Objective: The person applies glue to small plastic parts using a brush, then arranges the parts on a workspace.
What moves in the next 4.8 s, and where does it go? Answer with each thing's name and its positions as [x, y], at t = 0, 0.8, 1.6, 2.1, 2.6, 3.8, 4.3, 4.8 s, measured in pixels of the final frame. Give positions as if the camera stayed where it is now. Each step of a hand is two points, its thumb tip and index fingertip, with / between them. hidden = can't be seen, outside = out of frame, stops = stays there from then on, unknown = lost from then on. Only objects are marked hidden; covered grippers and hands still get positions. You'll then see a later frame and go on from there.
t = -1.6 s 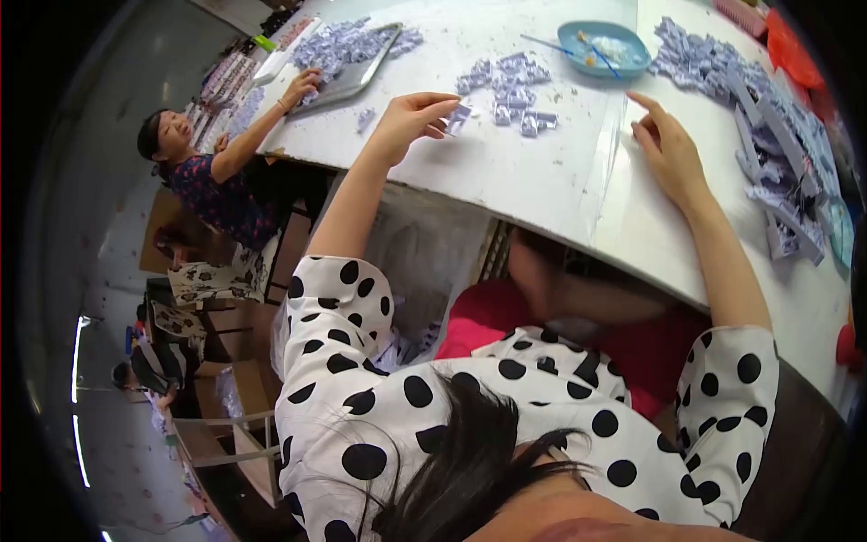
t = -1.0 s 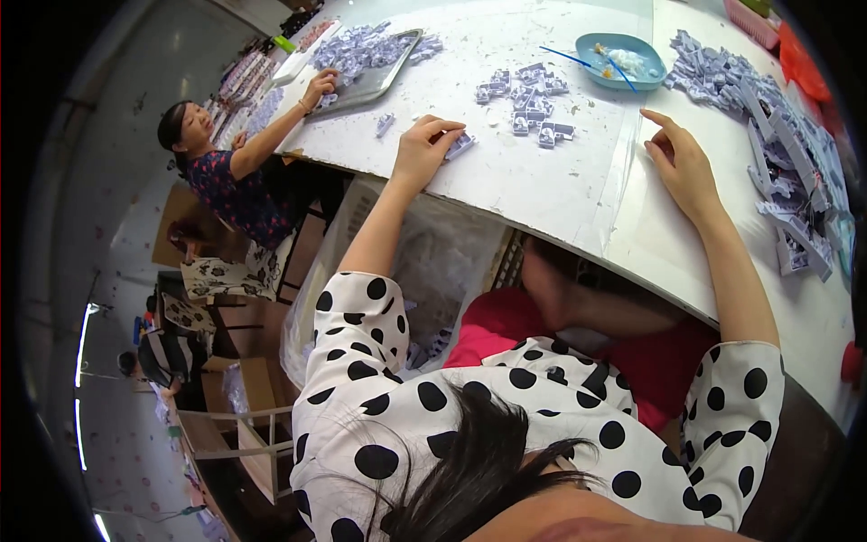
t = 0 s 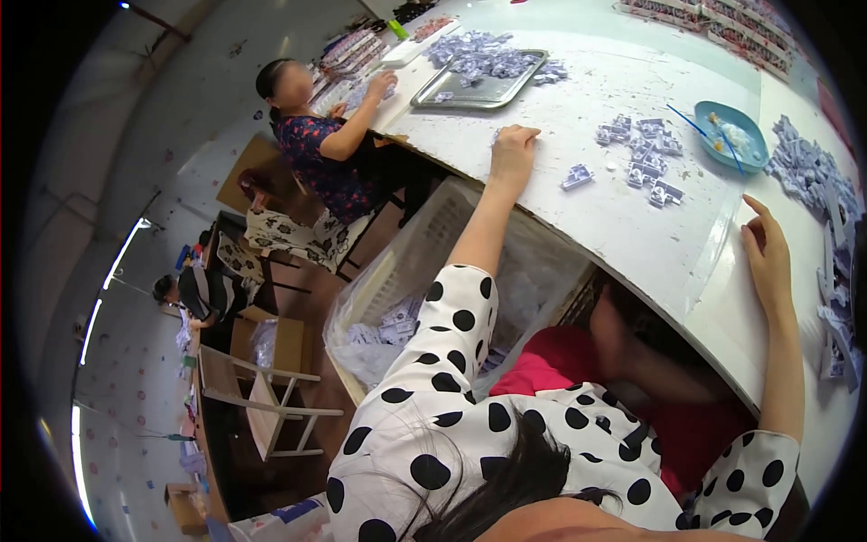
left hand: [532, 136]/[537, 131] [532, 133]/[533, 128] [546, 145]/[547, 142] [566, 163]/[567, 159] [577, 170]/[576, 166] [575, 167]/[574, 163] [565, 159]/[564, 155] [567, 170]/[566, 163]

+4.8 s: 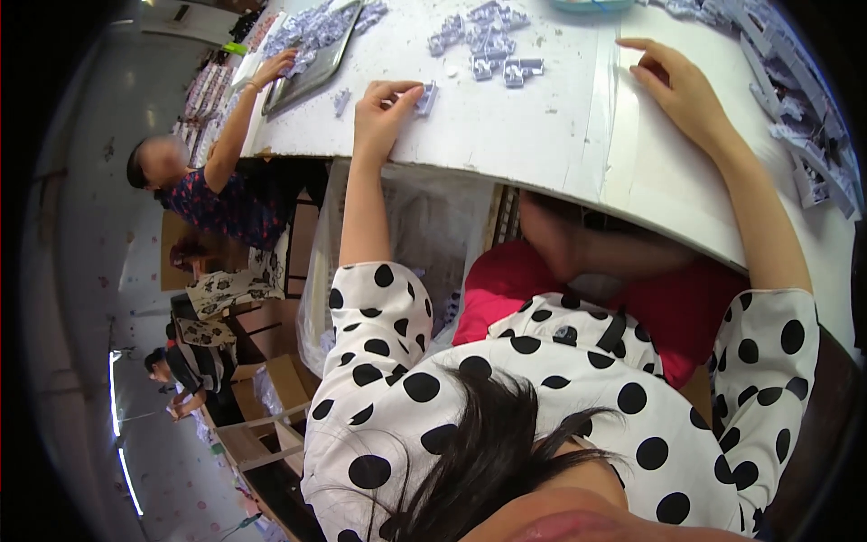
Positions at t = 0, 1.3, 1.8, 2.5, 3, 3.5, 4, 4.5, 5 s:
lavender plastic part: [425, 99] [421, 58] stops
lavender plastic part: [341, 100] [341, 100] [341, 100] outside outside stops
left hand: [418, 93]/[416, 86] [328, 58]/[330, 52] [331, 97]/[325, 92] [435, 5]/outside [322, 35]/[317, 30] [354, 31]/[334, 28] [346, 42]/[335, 35] stops
right hand: [639, 69]/[620, 40] [641, 73]/[623, 50] [643, 80]/[625, 58] [647, 84]/[629, 61] [649, 87]/[634, 65] [653, 94]/[640, 70] [654, 94]/[639, 69] [652, 92]/[639, 76] [649, 92]/[637, 75]

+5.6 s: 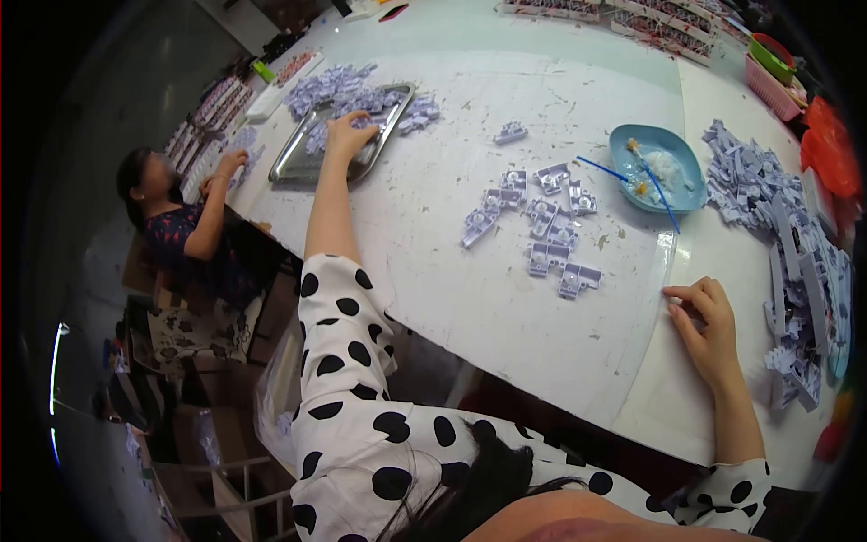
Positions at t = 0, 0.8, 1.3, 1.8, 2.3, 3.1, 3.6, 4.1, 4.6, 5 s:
lavender plastic part: [363, 123] [494, 111] stops
lavender plastic part: hidden hidden hidden [365, 126] [427, 182] stops
lavender plastic part: hidden hidden hidden hidden hidden [327, 139] [406, 107] [464, 118] stops
lavender plastic part: hidden hidden hidden hidden hidden hidden hidden [403, 135] [409, 168] [409, 168]
left hand: [374, 129]/[367, 117] [492, 119]/[484, 100] [412, 125]/[409, 105] [380, 131]/[372, 120] [347, 133]/[338, 125] [342, 146]/[327, 136] [418, 120]/[405, 101] [428, 148]/[414, 128] [325, 143]/[314, 133] [344, 131]/[326, 121]
right hand: [676, 311]/[671, 295] [677, 311]/[673, 295] [677, 306]/[672, 292] [677, 307]/[672, 295] [682, 311]/[677, 298] [682, 310]/[677, 298] [679, 307]/[675, 296] [680, 308]/[675, 296] [687, 312]/[684, 302] [692, 321]/[689, 310]

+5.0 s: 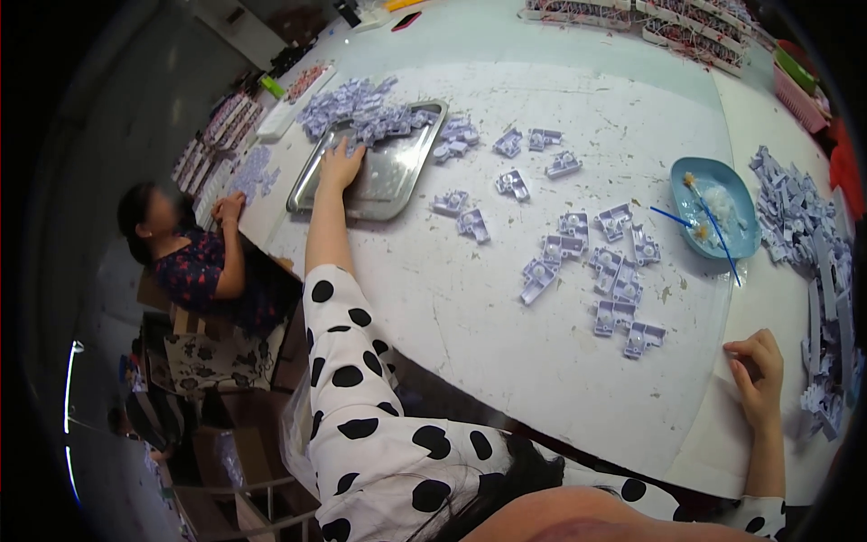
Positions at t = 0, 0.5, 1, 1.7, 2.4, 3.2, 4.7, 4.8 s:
bunch of lavender plastic parts: [344, 141] [348, 145] [366, 157] [434, 263] stops
left hand: [363, 149]/[342, 137] [364, 149]/[342, 145] [387, 161]/[363, 146] [390, 146]/[374, 122] [416, 131]/[403, 103] [411, 153]/[401, 127] [386, 182]/[382, 161] [383, 183]/[379, 164]
right hand: [737, 362]/[735, 352] [735, 362]/[733, 351] [728, 362]/[728, 347] [725, 361]/[725, 348] [726, 378]/[730, 359] [726, 372]/[727, 354] [726, 357]/[726, 346] [727, 357]/[727, 346]

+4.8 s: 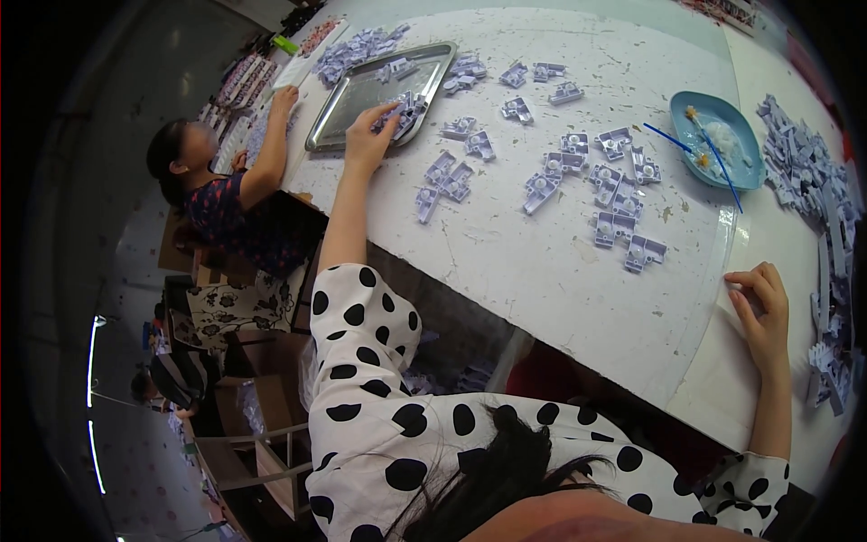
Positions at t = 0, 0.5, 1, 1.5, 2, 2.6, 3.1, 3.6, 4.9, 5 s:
lavender plastic part: [386, 119] [374, 120] [495, 188] stops
lavender plastic part: hidden hidden hidden [381, 126] [415, 149] [481, 231] stops
left hand: [398, 118]/[393, 101] [396, 116]/[388, 103] [475, 182]/[465, 176] [391, 128]/[380, 118] [416, 169]/[421, 144] [400, 216]/[414, 180] [369, 120]/[366, 105] [439, 86]/[432, 78] [604, 82]/[603, 69] [612, 90]/[612, 77]

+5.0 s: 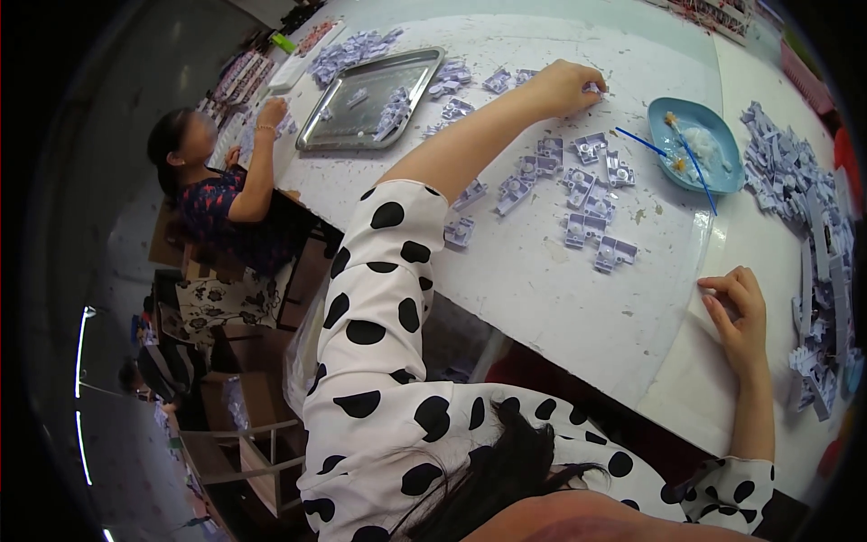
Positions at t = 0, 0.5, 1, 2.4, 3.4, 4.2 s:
lavender plastic part: hidden hidden [523, 123] [501, 149] stops
lavender plastic part: hidden hidden hidden hidden [394, 108] [528, 240]
left hand: [596, 98]/[597, 85] [413, 91]/[408, 85] [534, 133]/[533, 118] [402, 118]/[406, 99] [402, 135]/[390, 123] [521, 241]/[525, 217]
right hand: [708, 301]/[708, 288] [708, 299]/[710, 288] [706, 297]/[705, 285] [709, 292]/[707, 285] [709, 288]/[707, 280] [702, 281]/[702, 274]

